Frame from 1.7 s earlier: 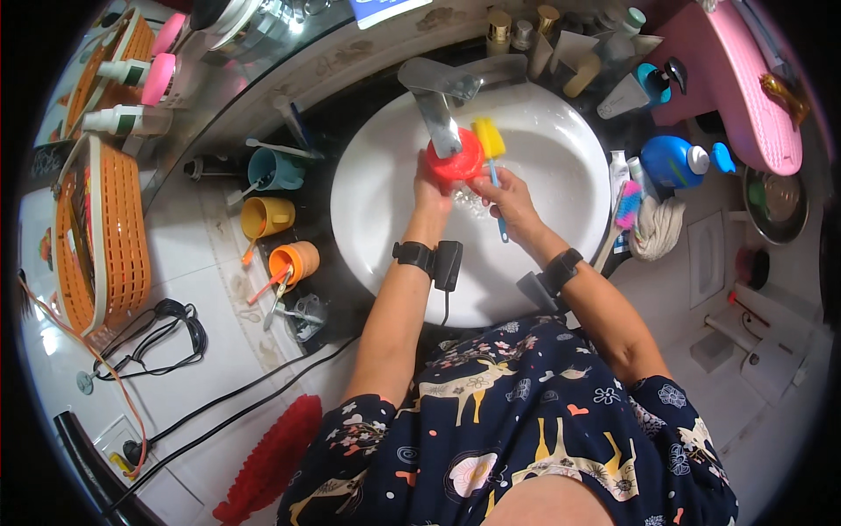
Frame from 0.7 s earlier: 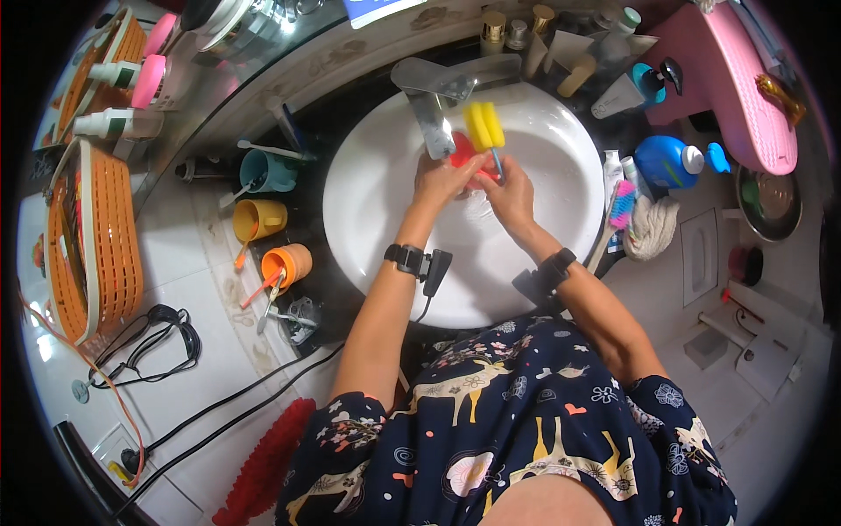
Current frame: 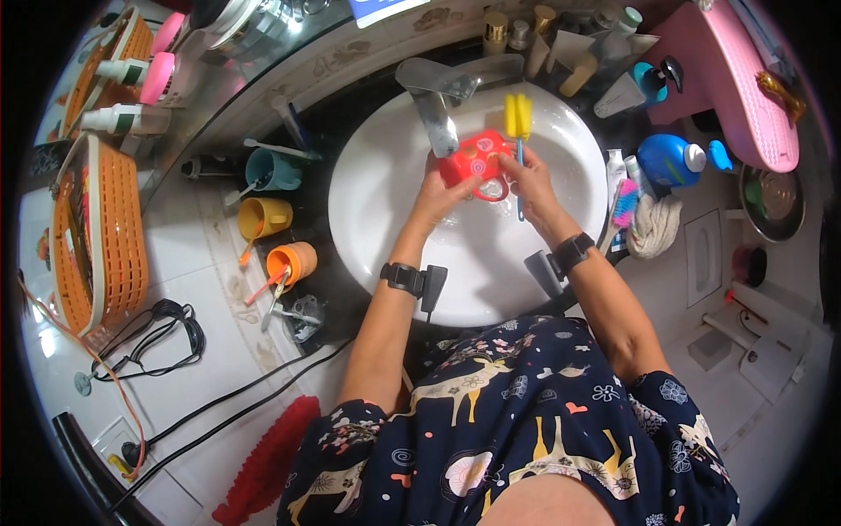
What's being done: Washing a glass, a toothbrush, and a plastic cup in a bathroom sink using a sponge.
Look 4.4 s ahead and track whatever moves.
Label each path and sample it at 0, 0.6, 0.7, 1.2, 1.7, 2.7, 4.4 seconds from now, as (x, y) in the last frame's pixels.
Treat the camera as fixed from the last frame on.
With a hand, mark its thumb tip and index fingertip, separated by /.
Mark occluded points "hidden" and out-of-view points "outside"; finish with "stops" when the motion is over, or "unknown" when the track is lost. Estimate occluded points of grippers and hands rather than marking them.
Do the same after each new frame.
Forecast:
red plastic mug: (476, 160) (478, 160) (484, 157) (467, 176) (457, 186) (446, 182) (457, 196)
yellow sponge brush with blue handle: (519, 134) (483, 170) (480, 179) (498, 161) (473, 176) (486, 176) (486, 194)
left hand: (482, 183)/(454, 148) (487, 188)/(451, 155) (491, 190)/(455, 155) (483, 192)/(446, 158) (464, 204)/(437, 169) (469, 191)/(432, 173) (430, 169)/(441, 169)
right hand: (501, 156)/(501, 151) (509, 190)/(502, 181) (512, 198)/(502, 185) (515, 190)/(512, 183) (501, 198)/(496, 193) (507, 205)/(506, 202) (491, 197)/(492, 196)

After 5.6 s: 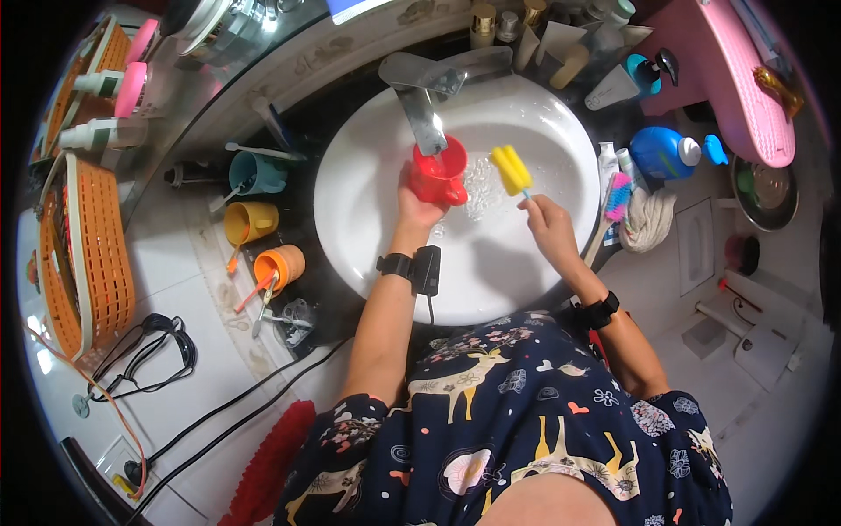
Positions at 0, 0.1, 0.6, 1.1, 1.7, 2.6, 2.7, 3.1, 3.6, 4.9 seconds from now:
red plastic mug: (439, 170) (450, 174) (447, 172) (460, 180) (445, 170) (473, 181) (472, 180) (455, 170) (452, 172) (468, 184)
yellow sponge brush with blue handle: (518, 183) (531, 187) (499, 165) (479, 148) (468, 130) (531, 161) (519, 155) (511, 154) (496, 146) (493, 146)
left hand: (410, 161)/(435, 151) (421, 161)/(444, 152) (428, 160)/(450, 156) (435, 156)/(446, 151) (446, 175)/(451, 160) (456, 162)/(464, 163) (451, 165)/(456, 168) (447, 168)/(452, 166) (434, 160)/(442, 151) (475, 188)/(481, 172)
right hand: (528, 204)/(523, 208) (538, 207)/(532, 214) (486, 180)/(487, 193) (479, 184)/(481, 173) (460, 155)/(470, 142) (524, 180)/(518, 180) (514, 172)/(506, 180) (506, 166)/(495, 177) (477, 152)/(476, 161) (488, 168)/(484, 176)

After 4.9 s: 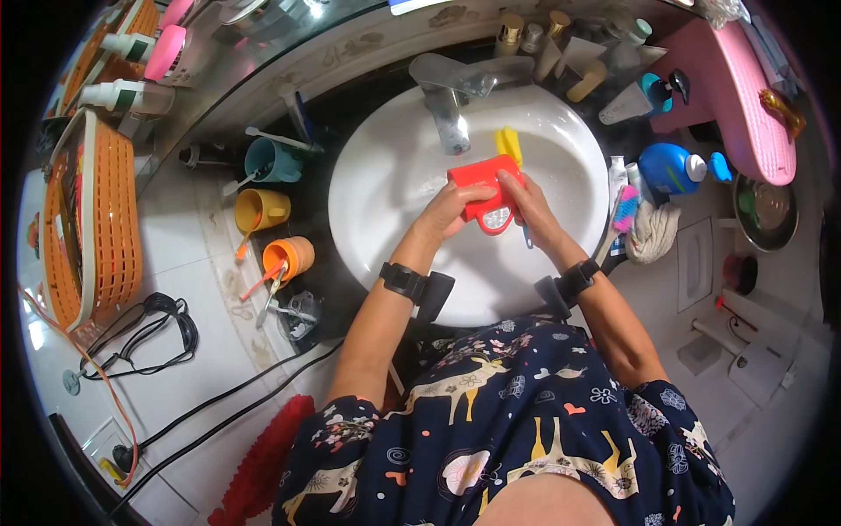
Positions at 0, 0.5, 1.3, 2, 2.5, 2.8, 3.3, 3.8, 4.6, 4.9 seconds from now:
red plastic mug: (484, 187) (481, 191) (493, 192) (494, 190) (456, 161) (466, 165) (460, 176) (471, 165) (473, 187) (470, 171)
yellow sponge brush with blue handle: (510, 151) (507, 155) (508, 153) (511, 168) (532, 202) (533, 206) (539, 207) (500, 155) (492, 146) (542, 186)
left hand: (492, 191)/(497, 176) (471, 175)/(483, 171) (468, 163)/(497, 170) (493, 207)/(486, 201) (440, 163)/(448, 151) (447, 164)/(457, 155) (469, 197)/(463, 194) (475, 195)/(477, 187) (453, 211)/(448, 216) (453, 188)/(447, 202)
right hand: (505, 172)/(499, 181) (504, 176)/(499, 192) (526, 161)/(506, 178) (525, 168)/(509, 190) (527, 208)/(524, 212) (526, 213)/(524, 217) (532, 218)/(528, 223) (483, 175)/(488, 176) (489, 169)/(494, 165) (540, 202)/(536, 202)

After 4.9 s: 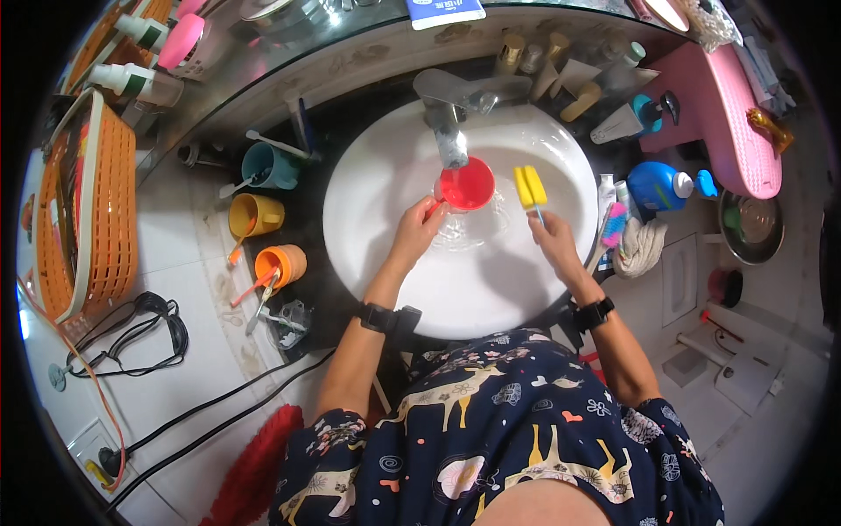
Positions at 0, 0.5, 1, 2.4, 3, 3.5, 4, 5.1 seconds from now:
yellow sponge brush with blue handle: (535, 201) (534, 205) (534, 218) (490, 166) (492, 143) (491, 145) (490, 154) (547, 221)
left hand: (448, 200)/(442, 215) (438, 194)/(439, 208) (443, 200)/(441, 212) (435, 209)/(442, 214) (466, 201)/(461, 189) (465, 203)/(460, 187) (434, 203)/(424, 192) (453, 206)/(454, 190)
right hand: (532, 216)/(528, 217) (530, 227)/(526, 224) (531, 236)/(527, 232) (476, 194)/(476, 193) (488, 175)/(483, 168) (486, 180)/(484, 174) (483, 183)/(482, 176) (540, 238)/(536, 235)

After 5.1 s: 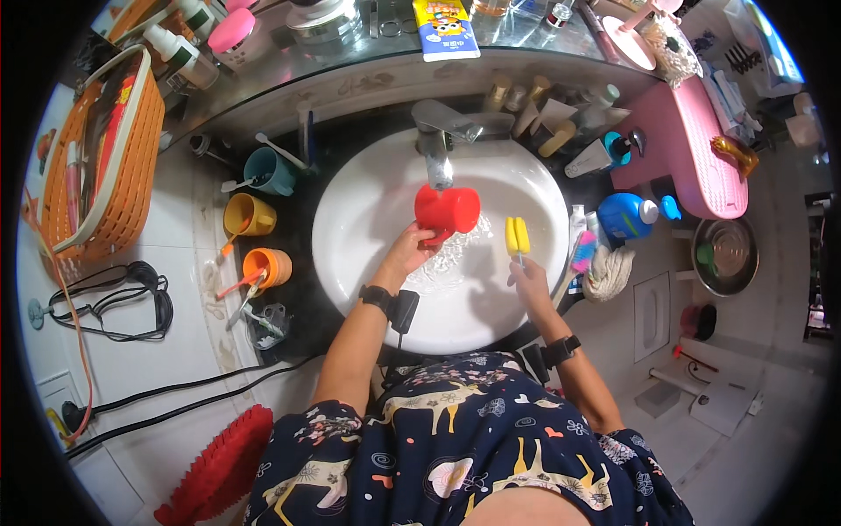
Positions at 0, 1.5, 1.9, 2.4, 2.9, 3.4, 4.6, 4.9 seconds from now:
red plastic mug: (447, 209) (467, 272) (450, 281) (446, 286) (445, 221) (435, 233) (349, 136) (348, 133)
yellow sponge brush with blue handle: (519, 249) (479, 243) (466, 254) (477, 252) (489, 259) (490, 263) (500, 272) (491, 271)
left hand: (432, 232)/(435, 217) (449, 296)/(453, 271) (433, 281)/(432, 279) (413, 268)/(422, 271) (429, 233)/(428, 233) (408, 228)/(417, 234) (367, 159)/(370, 165) (368, 152)/(372, 153)
right hand: (512, 264)/(508, 262) (479, 273)/(472, 270) (472, 280)/(468, 288) (477, 267)/(469, 275) (484, 273)/(478, 279) (484, 275)/(480, 281) (492, 282)/(490, 289) (487, 282)/(486, 289)

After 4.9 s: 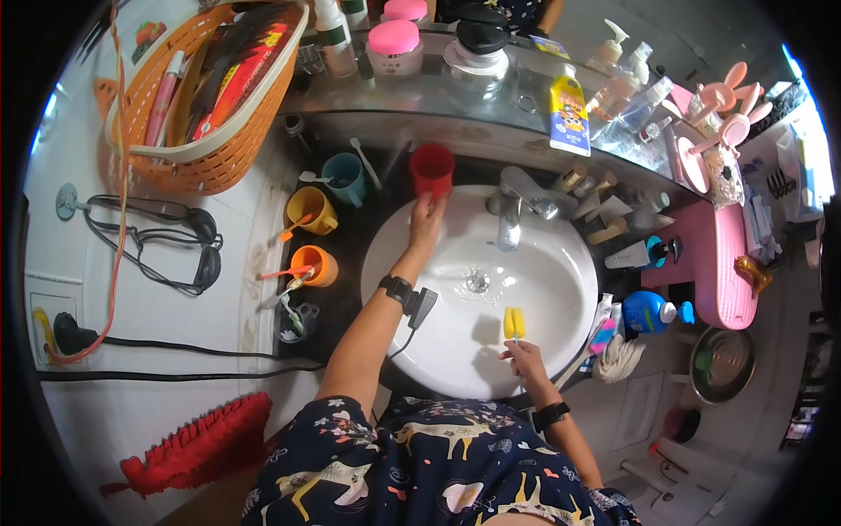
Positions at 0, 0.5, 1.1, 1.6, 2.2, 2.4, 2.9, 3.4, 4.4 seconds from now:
yellow sponge brush with blue handle: (515, 334) (513, 337) (512, 332) (514, 337) (512, 337) (514, 337) (509, 337) (533, 336) (548, 326)
cream and gray toothbrush: (288, 289) (288, 289) (282, 294) (284, 267) (346, 233) (385, 160) (401, 157) stops
left hand: (443, 195)/(444, 196) (412, 258)/(415, 256) (286, 303)/(275, 301) (245, 289)/(256, 282) (304, 235)/(314, 238) (363, 159)/(363, 160) (384, 211)/(376, 197) (518, 288)/(518, 281) (549, 286)/(549, 278)
right hand: (509, 343)/(505, 349) (508, 344)/(506, 349) (507, 341)/(506, 346) (508, 346)/(509, 349) (506, 346)/(506, 352) (508, 344)/(504, 351) (503, 345)/(499, 351) (527, 346)/(522, 352) (551, 340)/(539, 345)

